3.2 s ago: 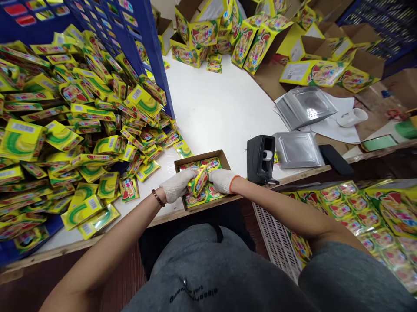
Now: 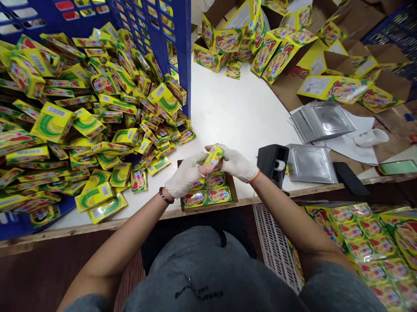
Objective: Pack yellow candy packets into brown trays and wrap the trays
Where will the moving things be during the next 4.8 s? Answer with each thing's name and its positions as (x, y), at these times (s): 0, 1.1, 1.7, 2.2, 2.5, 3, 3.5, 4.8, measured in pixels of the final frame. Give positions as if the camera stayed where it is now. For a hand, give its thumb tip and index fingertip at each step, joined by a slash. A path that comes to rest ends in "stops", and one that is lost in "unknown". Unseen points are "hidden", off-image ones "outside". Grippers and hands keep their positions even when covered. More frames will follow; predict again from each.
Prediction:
yellow candy packet: (213, 158) (208, 171) (210, 170) hidden hidden hidden hidden hidden
yellow candy packet: (186, 137) (186, 137) (195, 146) (204, 155) (187, 170) (184, 174) hidden hidden
yellow candy packet: hidden hidden hidden (193, 123) (185, 132) (182, 152) (203, 172) (212, 166)
left hand: (217, 164)/(218, 162) (203, 192)/(203, 188) (185, 134)/(185, 134) (190, 127)/(193, 127) (180, 134)/(178, 132) (175, 152)/(169, 153) (198, 172)/(201, 174) (220, 188)/(219, 171)
right hand: (210, 164)/(204, 153) (212, 177)/(210, 177) (190, 145)/(185, 138) (209, 164)/(206, 150) (197, 174)/(193, 170) (189, 177)/(183, 175) (206, 172)/(197, 159) (224, 169)/(218, 156)

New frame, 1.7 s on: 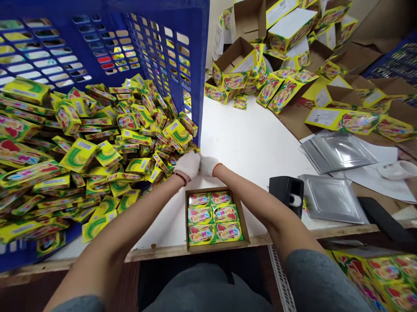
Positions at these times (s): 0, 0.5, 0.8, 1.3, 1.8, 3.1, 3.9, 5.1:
yellow candy packet: (206, 177) (215, 187) (198, 200) (194, 204) hidden hidden hidden hidden
yellow candy packet: hidden (205, 152) (198, 164) (194, 185) (215, 209) (224, 197) hidden (218, 202)
yellow candy packet: (147, 207) (147, 207) (147, 207) (147, 207) (147, 207) (147, 207) (153, 215) (164, 224)
left hand: (197, 161)/(197, 161) (202, 155)/(205, 155) (193, 166)/(191, 163) (188, 186)/(181, 184) (210, 206)/(212, 208) (232, 222)/(231, 202) (158, 224)/(153, 221) (162, 233)/(160, 220)
right hand: (201, 172)/(196, 164) (221, 196)/(217, 180) (207, 204)/(203, 199) (198, 207)/(193, 203) (218, 208)/(209, 192) (235, 200)/(229, 184) (182, 206)/(175, 205) (225, 229)/(215, 207)

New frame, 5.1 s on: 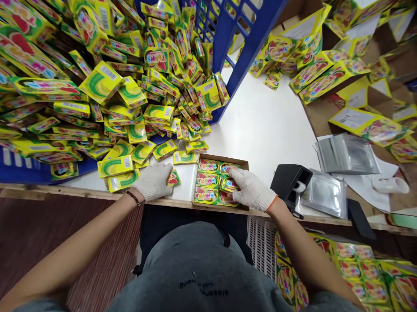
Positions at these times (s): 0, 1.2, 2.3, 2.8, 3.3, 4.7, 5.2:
yellow candy packet: (172, 178) (214, 173) (217, 187) (215, 193) hidden (206, 196) (206, 196)
yellow candy packet: (185, 157) (185, 157) (185, 157) (185, 157) (185, 157) (180, 171) (175, 176)
yellow candy packet: (196, 146) (196, 146) (196, 146) (196, 146) (196, 146) (189, 147) (220, 144)
left hand: (170, 185)/(169, 174) (222, 169)/(215, 155) (211, 192)/(219, 187) (213, 187)/(212, 189) (214, 197)/(214, 197) (174, 175)/(180, 173) (169, 182)/(174, 173)
right hand: (231, 192)/(225, 174) (228, 179)/(231, 172) (230, 185)/(222, 181) (238, 200)/(235, 190) (234, 195)/(227, 191) (196, 155)/(193, 145) (241, 148)/(236, 142)

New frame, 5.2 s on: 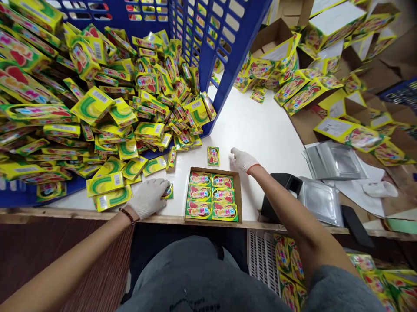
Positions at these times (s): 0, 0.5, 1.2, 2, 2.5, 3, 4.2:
yellow candy packet: (167, 192) (212, 191) (207, 190) (205, 193) (207, 192) (201, 193) (201, 193)
yellow candy packet: (213, 156) (219, 150) (232, 177) (221, 182) (222, 184) (229, 163) (221, 184)
left hand: (162, 197)/(167, 188) (207, 198)/(212, 188) (205, 191)/(207, 191) (202, 188)/(205, 190) (203, 194)/(204, 194) (224, 169)/(224, 169) (168, 163)/(166, 163)
right hand: (233, 160)/(229, 154) (222, 158)/(222, 149) (229, 187)/(234, 170) (225, 200)/(214, 194) (229, 197)/(223, 189) (232, 172)/(234, 150) (220, 195)/(218, 196)

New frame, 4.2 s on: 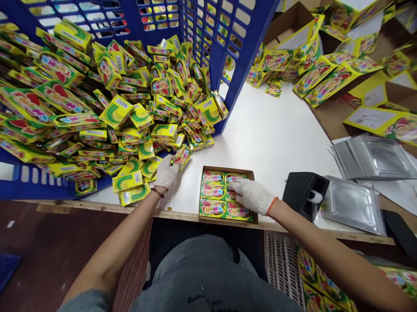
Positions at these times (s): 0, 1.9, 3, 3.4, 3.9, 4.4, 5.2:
yellow candy packet: (181, 157) (213, 178) hidden hidden hidden hidden hidden
yellow candy packet: hidden (191, 168) (242, 171) (237, 173) stops
left hand: (181, 161)/(180, 161) (191, 162)/(196, 162) (226, 174)/(228, 173) (228, 178)/(229, 179) (242, 190)/(248, 176) (231, 175)/(229, 179) (203, 143)/(202, 141)
right hand: (234, 193)/(232, 194) (214, 197)/(218, 177) (252, 169)/(250, 167) (243, 170)/(239, 168) (247, 189)/(242, 176) (237, 157)/(234, 159) (242, 157)/(243, 153)

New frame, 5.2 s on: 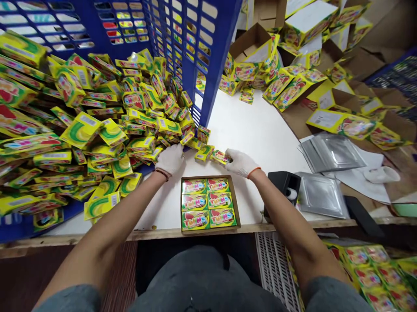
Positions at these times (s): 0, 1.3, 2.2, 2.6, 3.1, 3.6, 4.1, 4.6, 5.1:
yellow candy packet: (220, 158) (217, 210) (223, 217) (228, 221) (226, 220) (217, 222) (224, 221) hidden hidden
yellow candy packet: hidden (203, 166) (198, 156) (202, 208) (198, 220) (196, 223) (196, 223) hidden hidden
yellow candy packet: hidden hidden hidden hidden hidden (148, 146) (196, 185) (195, 211) (201, 217)
left hand: (185, 156)/(185, 154) (201, 193)/(205, 188) (200, 161)/(195, 158) (210, 208)/(206, 201) (220, 231)/(216, 234) (157, 159)/(157, 157) (191, 191)/(187, 185) (192, 212)/(191, 200) (182, 190)/(183, 186)
right hand: (225, 165)/(225, 161) (227, 211)/(222, 205) (223, 198)/(219, 192) (231, 217)/(222, 213) (235, 228)/(232, 231) (215, 216)/(217, 219) (203, 187)/(198, 180) (202, 208)/(202, 203) (214, 211)/(207, 209)

